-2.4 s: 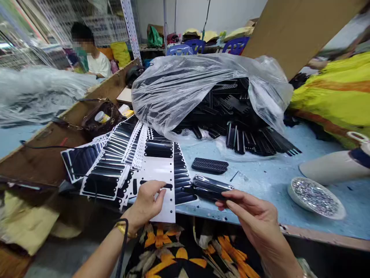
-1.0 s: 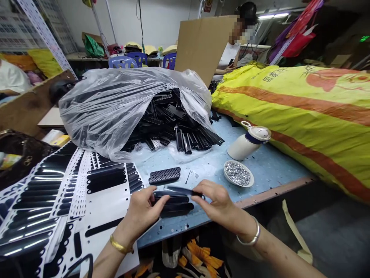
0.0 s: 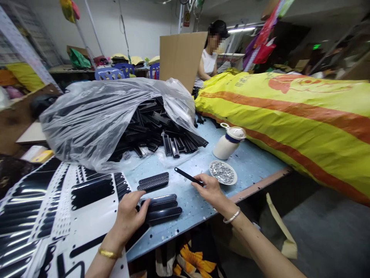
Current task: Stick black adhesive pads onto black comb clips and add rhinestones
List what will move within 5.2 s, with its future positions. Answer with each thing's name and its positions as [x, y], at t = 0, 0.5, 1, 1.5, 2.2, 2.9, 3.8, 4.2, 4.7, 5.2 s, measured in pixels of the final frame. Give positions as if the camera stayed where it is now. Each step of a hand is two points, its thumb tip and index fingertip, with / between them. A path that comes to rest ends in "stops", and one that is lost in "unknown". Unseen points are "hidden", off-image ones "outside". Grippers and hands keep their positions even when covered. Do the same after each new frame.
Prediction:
black adhesive pad: [190, 177] [166, 178] [159, 186] stops
right hand: [194, 182]/[194, 181] [172, 182]/[172, 182] [168, 186]/[165, 185] [166, 186]/[163, 186] [165, 187]/[164, 188] stops

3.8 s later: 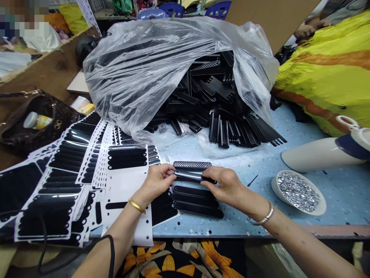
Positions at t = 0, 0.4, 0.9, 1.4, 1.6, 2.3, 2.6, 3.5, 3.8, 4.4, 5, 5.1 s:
left hand: [176, 177]/[177, 172] [178, 177]/[176, 172] [178, 176]/[177, 172] [176, 177]/[177, 172] [177, 176]/[177, 170] [178, 173]/[178, 172] [176, 169]/[176, 172] [178, 172]/[177, 174] [180, 173]/[177, 175] stops

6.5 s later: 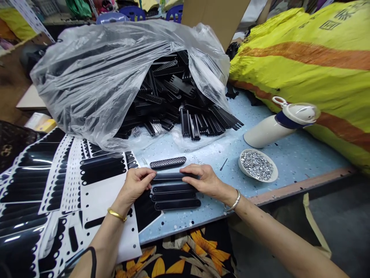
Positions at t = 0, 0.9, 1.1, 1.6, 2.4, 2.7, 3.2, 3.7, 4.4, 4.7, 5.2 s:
left hand: [157, 174]/[157, 175] [157, 175]/[157, 177] [157, 175]/[158, 177] [157, 175]/[158, 177] [157, 176]/[159, 177] [156, 176]/[159, 177] [156, 176]/[159, 177] [156, 174]/[159, 177] [157, 177]/[158, 177] [157, 178]/[157, 178] [155, 180]/[155, 186]
right hand: [182, 177]/[178, 173] [181, 172]/[188, 176] [181, 168]/[190, 177] [187, 170]/[189, 173] [186, 169]/[187, 173] [186, 165]/[186, 172] [176, 170]/[180, 174] [170, 171]/[178, 172] [161, 172]/[174, 175] [195, 162]/[195, 169] [186, 172]/[195, 182]

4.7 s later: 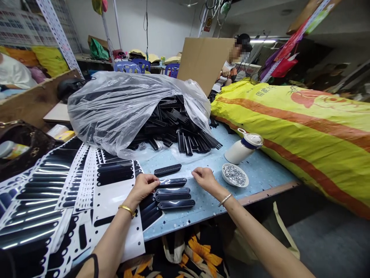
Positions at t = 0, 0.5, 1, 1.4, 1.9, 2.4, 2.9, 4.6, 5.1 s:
white backing sheet with black pads: [114, 205] [114, 205] [114, 205] [119, 205] [119, 210] [128, 216] [133, 220] [83, 177] [83, 177]
black adhesive pad: hidden hidden hidden hidden hidden [112, 202] [112, 202] [202, 183] [194, 184]
left hand: [160, 182]/[160, 183] [159, 183]/[158, 189] [108, 199]/[104, 189] [115, 244]/[116, 227] [95, 228]/[99, 225] [107, 209]/[109, 211] [105, 207]/[105, 209] [48, 187]/[42, 191] [149, 187]/[149, 185]
right hand: [189, 172]/[190, 178] [183, 178]/[190, 187] [196, 207]/[197, 219] [118, 253]/[126, 236] [134, 240]/[127, 251] [135, 251]/[124, 263] [138, 213]/[134, 218] [218, 186]/[214, 181] [208, 186]/[206, 181]

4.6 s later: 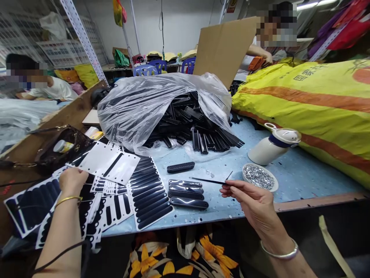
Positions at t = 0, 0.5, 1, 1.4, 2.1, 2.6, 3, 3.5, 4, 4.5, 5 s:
black lattice comb clip: [181, 167] [181, 167] [181, 167] [181, 167] [181, 167] [182, 167] [181, 164] [182, 164] [182, 165] [181, 169] [184, 175]
black adhesive pad: [210, 181] [202, 182] [207, 175] [200, 162] [184, 160] [189, 147] [185, 153] [179, 164] [179, 165] [185, 158] [181, 168]
left hand: [87, 175]/[83, 177] [162, 182]/[162, 181] [173, 181]/[172, 180] [178, 167]/[177, 171] [175, 161]/[172, 168] [170, 169]/[167, 163] [178, 156]/[174, 160] [183, 167]/[180, 166] [181, 167]/[179, 166] [169, 173]/[170, 167] [171, 175]/[173, 171]
right hand: [231, 187]/[228, 182] [220, 186]/[219, 181] [222, 183]/[221, 180] [214, 170]/[214, 168] [189, 168]/[188, 167] [198, 154]/[199, 158] unknown

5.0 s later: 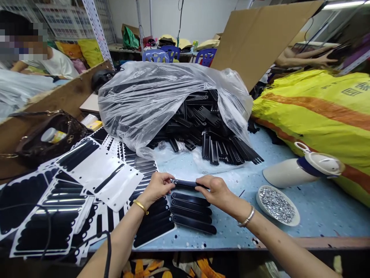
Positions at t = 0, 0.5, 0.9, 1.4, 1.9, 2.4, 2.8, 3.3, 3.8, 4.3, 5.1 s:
left hand: [175, 186]/[176, 180] [175, 185]/[176, 181] [175, 186]/[176, 180] [176, 185]/[176, 180] [176, 179]/[174, 183] [175, 180]/[175, 181] [175, 180]/[175, 183] [175, 176]/[175, 183] [178, 183]/[176, 186] [176, 181]/[176, 182] [178, 184]/[182, 182]

